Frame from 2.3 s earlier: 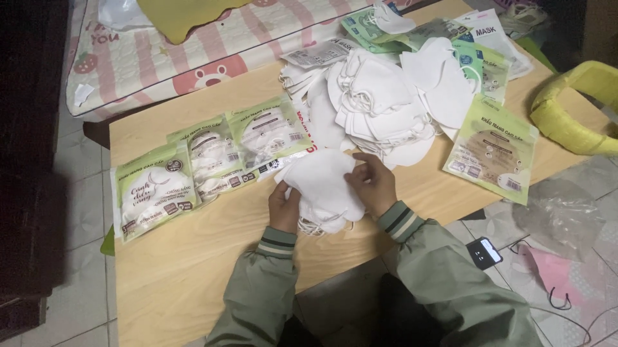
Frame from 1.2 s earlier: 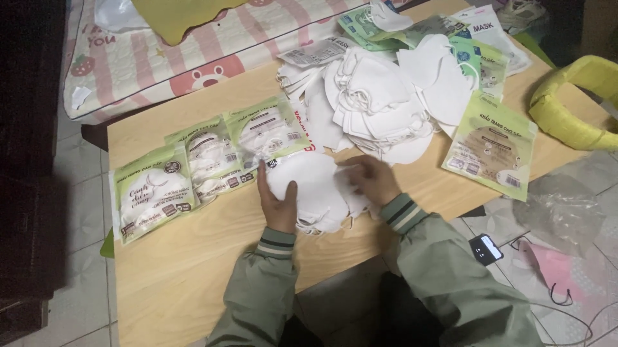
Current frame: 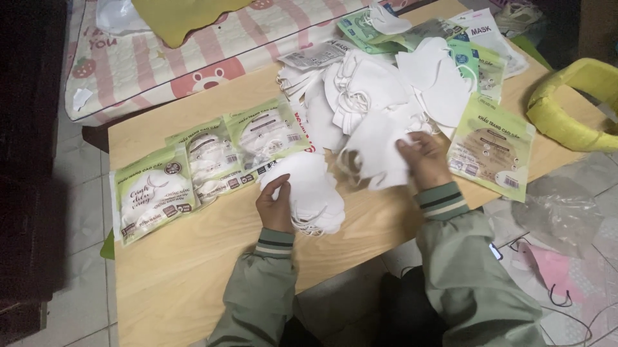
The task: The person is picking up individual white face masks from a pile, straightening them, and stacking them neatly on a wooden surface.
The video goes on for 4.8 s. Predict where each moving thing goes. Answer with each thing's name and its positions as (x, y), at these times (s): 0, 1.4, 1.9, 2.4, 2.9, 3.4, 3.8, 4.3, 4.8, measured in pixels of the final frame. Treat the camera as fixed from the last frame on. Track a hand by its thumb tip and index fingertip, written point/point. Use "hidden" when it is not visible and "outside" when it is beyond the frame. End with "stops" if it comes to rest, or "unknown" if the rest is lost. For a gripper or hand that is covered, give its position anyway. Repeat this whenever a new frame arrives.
stack of white face masks: (305, 193) (273, 196) (306, 194) (309, 195) (306, 193) (307, 192) (305, 192) (309, 199) (311, 195)
white face mask: (379, 149) (465, 164) stops
small stack of white face masks: hidden (311, 199) (367, 178) (366, 183) stops
white face mask: hidden hidden hidden hidden (365, 179) (364, 166) (366, 154) (319, 186) (311, 191)
left hand: (285, 184)/(284, 175) (247, 178)/(253, 174) (283, 180)/(284, 175) (288, 182)/(287, 177) (286, 181)/(284, 176) (285, 180)/(283, 176) (284, 179)/(283, 176) (295, 182)/(291, 179) (300, 185)/(270, 163)
right hand: (402, 142)/(408, 137) (307, 206)/(319, 167) (375, 180)/(387, 150) (376, 177)/(382, 153) (382, 162)/(378, 154) (393, 144)/(393, 139) (395, 144)/(397, 139) (346, 170)/(344, 167) (372, 169)/(377, 157)

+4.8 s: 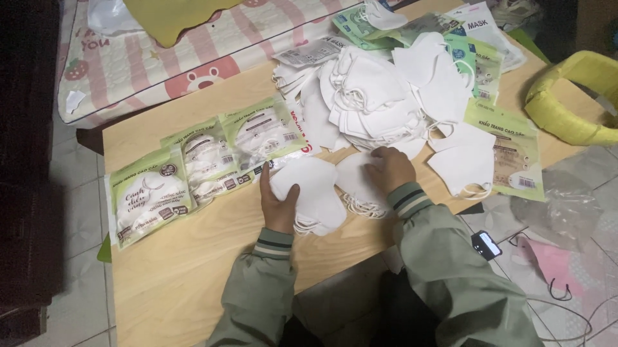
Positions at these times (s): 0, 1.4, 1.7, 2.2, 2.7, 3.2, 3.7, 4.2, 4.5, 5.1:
white face mask: hidden (362, 175) (368, 167) (316, 188) (312, 195) (311, 196) hidden hidden hidden hidden
white face mask: hidden hidden hidden hidden hidden (361, 175) (364, 167) (319, 193) stops
left hand: (297, 186)/(266, 164) (295, 188)/(292, 176) (291, 187)/(288, 176) (293, 183)/(291, 179) (298, 186)/(274, 166) (296, 191)/(295, 181) (292, 188)/(291, 180) (285, 183)/(290, 179) stops
right hand: (371, 168)/(375, 156) (377, 173)/(378, 158) (381, 156)/(387, 144) (336, 177)/(341, 174) (379, 172)/(386, 154) (382, 160)/(378, 154) (392, 147)/(391, 139) (345, 174)/(345, 169) (346, 174)/(341, 169) (347, 173)/(340, 167)

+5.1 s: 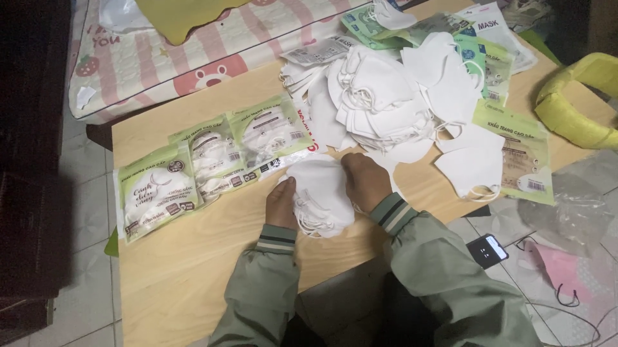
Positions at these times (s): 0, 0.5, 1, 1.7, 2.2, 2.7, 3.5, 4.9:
white face mask: hidden (332, 180) (322, 188) (316, 185) (316, 188) hidden hidden hidden
white face mask: hidden hidden hidden hidden (372, 166) (378, 154) (372, 168) (354, 167)
left hand: (289, 181)/(294, 178) (296, 180)/(297, 181) (296, 183)/(297, 177) (289, 178)/(289, 174) (289, 178)/(287, 171) (293, 182)/(291, 171) (297, 190)/(283, 170) (293, 193)/(290, 182)
right hand: (351, 169)/(344, 164) (366, 161)/(363, 159) (355, 167)/(351, 164) (380, 168)/(384, 158) (394, 157)/(394, 144) (398, 156)/(396, 160) (386, 158)/(412, 142) (368, 168)/(383, 148)

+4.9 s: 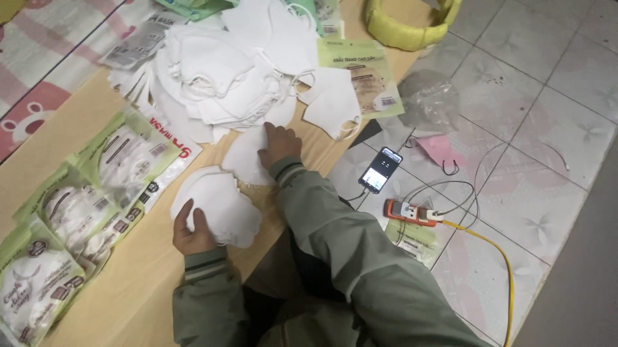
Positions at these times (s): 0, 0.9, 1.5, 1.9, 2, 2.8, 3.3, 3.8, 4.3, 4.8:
white face mask: (248, 154) (215, 201) (218, 205) hidden hidden hidden hidden hidden hidden hidden
white face mask: hidden (259, 156) (239, 160) (239, 160) (240, 160) (225, 171) (217, 212) hidden hidden hidden
left hand: (198, 209)/(188, 201) (182, 206)/(191, 198) (192, 211)/(176, 205) (193, 212)/(188, 205) (193, 212)/(189, 205) (181, 214)/(193, 205) (194, 211)/(190, 209) (193, 218)/(191, 214) stops
right hand: (262, 150)/(268, 123) (218, 183)/(222, 172) (248, 163)/(251, 140) (252, 158)/(254, 139) (254, 156)/(257, 135) (234, 155)/(239, 148) (282, 169)/(277, 157) (379, 198)/(379, 179) (377, 185)/(392, 172) (378, 183)/(387, 172)

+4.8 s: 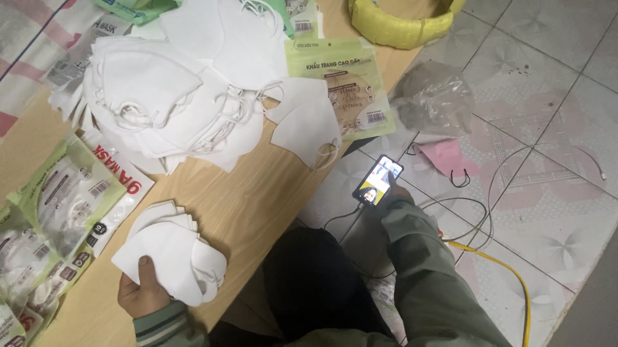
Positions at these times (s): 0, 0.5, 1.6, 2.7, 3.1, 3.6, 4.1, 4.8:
stack of white face masks: (171, 254) (167, 254) (169, 258) (167, 257) (167, 252) (148, 257) (136, 270) (168, 254)
small stack of white face masks: hidden hidden hidden hidden hidden hidden (171, 259) (202, 210)
left hand: (142, 261)/(142, 255) (139, 263)/(141, 256) (138, 266)/(138, 258) (137, 265)/(137, 259) (134, 261)/(135, 255) (101, 264)/(98, 257) (94, 267)/(107, 252) (129, 255)/(129, 249)
right hand: (369, 202)/(380, 187) (370, 207)/(375, 192) (385, 183)/(378, 182) (372, 190)/(382, 178) (360, 212)/(350, 199) (142, 228)/(127, 218) (152, 253)/(150, 198) (213, 175)/(209, 161)

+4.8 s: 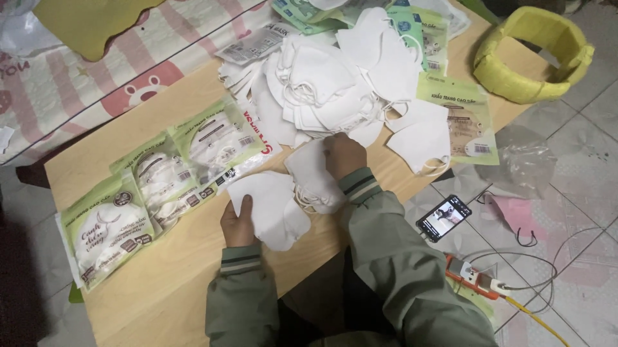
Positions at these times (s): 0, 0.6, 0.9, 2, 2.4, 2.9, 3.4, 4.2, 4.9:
small stack of white face masks: (315, 176) (311, 171) (313, 171) hidden hidden hidden (327, 164) (313, 170) (316, 170)
white face mask: hidden hidden hidden hidden hidden (296, 172) (275, 199) (276, 197) hidden
left hand: (244, 198)/(243, 194) (256, 196)/(248, 193) (248, 187)/(241, 179) (233, 179)/(246, 174) (241, 186)/(250, 182) (244, 187)/(242, 177) (232, 190)/(224, 176) (252, 188)/(250, 180) (253, 189)/(251, 180)
right hand: (328, 153)/(325, 142) (325, 158)/(327, 143) (325, 156)/(327, 142) (299, 148)/(296, 144) (293, 160)/(290, 157) (312, 143)/(307, 138) (283, 170)/(281, 164) (319, 164)/(328, 140) (325, 152)/(325, 137)

